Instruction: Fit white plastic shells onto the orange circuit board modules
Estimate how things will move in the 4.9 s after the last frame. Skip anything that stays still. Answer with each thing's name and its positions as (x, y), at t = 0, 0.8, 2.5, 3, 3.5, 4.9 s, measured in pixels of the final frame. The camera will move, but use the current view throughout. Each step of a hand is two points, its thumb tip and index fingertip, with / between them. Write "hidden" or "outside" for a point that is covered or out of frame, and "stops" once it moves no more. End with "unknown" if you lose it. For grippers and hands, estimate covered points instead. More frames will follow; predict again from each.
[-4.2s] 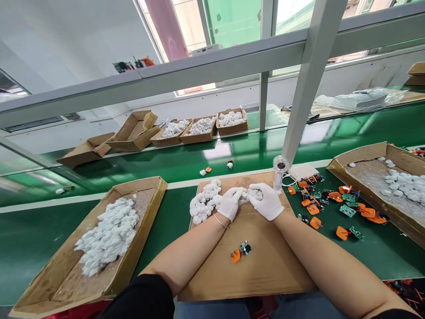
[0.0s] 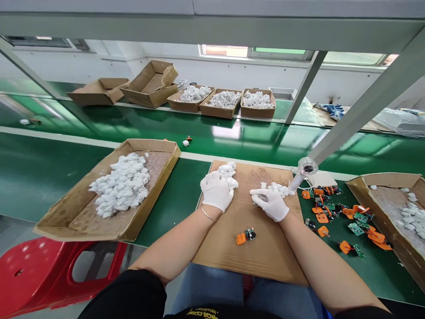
left hand: (231, 188)/(225, 183) (232, 189)/(234, 186) (232, 192)/(236, 190) (238, 185)/(240, 181) unknown

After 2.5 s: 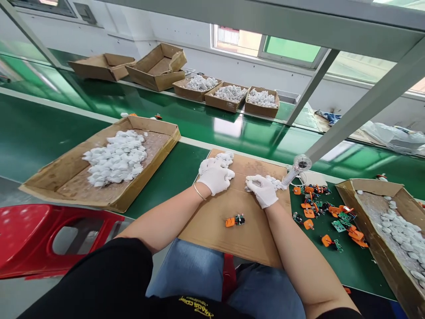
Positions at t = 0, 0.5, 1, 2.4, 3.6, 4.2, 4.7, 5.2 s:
orange circuit board module: (234, 221) (234, 221) (234, 221) (234, 221) (241, 188) (241, 189) (241, 188) (242, 193)
left hand: (227, 179)/(231, 178) (234, 173)/(236, 169) unknown
right hand: (245, 182)/(246, 179) (247, 180)/(248, 177) (246, 179)/(247, 177) (240, 185)/(244, 183) (246, 182)/(247, 175) (246, 186)/(248, 181) (245, 188)/(245, 187) (246, 193)/(246, 190)

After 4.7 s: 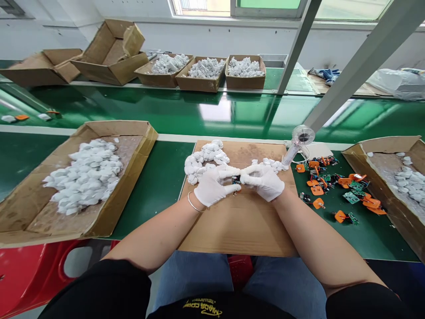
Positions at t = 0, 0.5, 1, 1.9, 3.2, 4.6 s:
orange circuit board module: (236, 181) (237, 188) (236, 188) (238, 190) (237, 192) (240, 188)
left hand: (239, 186)/(243, 175) (245, 191)/(243, 180) (248, 199)/(245, 178) (245, 197)/(241, 179) (241, 197)/(245, 184) (246, 193)/(239, 186)
right hand: (241, 180)/(241, 177) (241, 186)/(242, 182) (239, 191)/(245, 180) (239, 191)/(242, 180) (236, 196)/(239, 185) (232, 193)/(235, 191)

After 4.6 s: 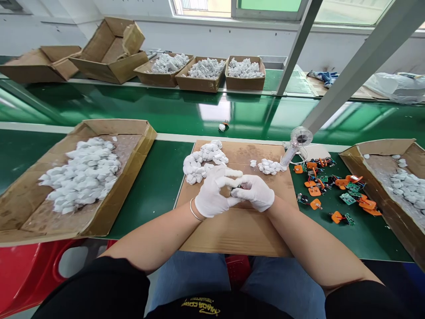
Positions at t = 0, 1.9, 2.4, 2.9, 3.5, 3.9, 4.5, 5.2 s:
orange circuit board module: (239, 188) hidden hidden hidden hidden hidden (237, 198) hidden
white plastic shell: hidden (230, 203) (234, 196) (234, 201) (235, 201) (235, 201) (234, 188) (233, 190)
left hand: (244, 193)/(238, 186) (249, 211)/(247, 193) (247, 203)/(249, 193) (243, 214)/(245, 200) (245, 209)/(244, 199) (246, 211)/(245, 196) (244, 198)/(244, 178) (243, 197)/(246, 173)
right hand: (230, 193)/(233, 192) (241, 187)/(246, 181) (238, 198)/(237, 199) (238, 208)/(237, 204) (230, 206)/(233, 201) (232, 209)/(240, 207) (236, 187)/(238, 192) (242, 189)/(241, 189)

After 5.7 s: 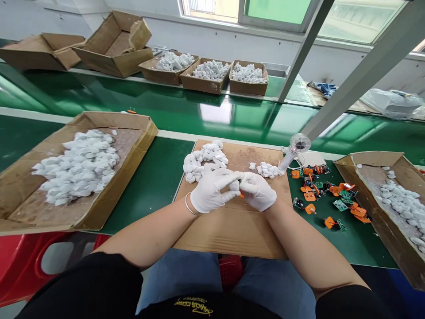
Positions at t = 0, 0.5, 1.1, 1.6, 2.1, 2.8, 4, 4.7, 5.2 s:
orange circuit board module: (241, 191) (240, 161) (239, 135) hidden hidden hidden hidden hidden hidden
large bunch of orange circuit modules: (325, 193) (325, 193) (325, 193) (318, 197) (311, 206) (316, 211) (314, 211) (303, 208) (317, 212)

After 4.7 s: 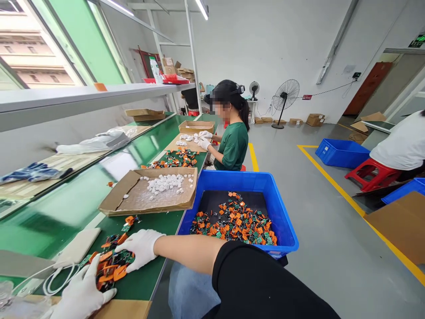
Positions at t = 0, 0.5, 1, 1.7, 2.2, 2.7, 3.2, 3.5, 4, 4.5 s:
large bunch of orange circuit modules: (112, 265) (115, 255) (77, 275) outside outside outside outside outside outside outside
small handful of orange circuit modules: hidden hidden (116, 224) (116, 224) (88, 241) (91, 242) (97, 243) (109, 257) outside hidden
left hand: (115, 282)/(100, 252) (122, 263)/(107, 251) unknown
right hand: (121, 272)/(115, 251) (124, 266)/(116, 252) (94, 281)/(76, 275) outside (68, 264)/(71, 254) (73, 263)/(78, 237) (88, 263)/(80, 250) (101, 278)/(90, 269) outside outside

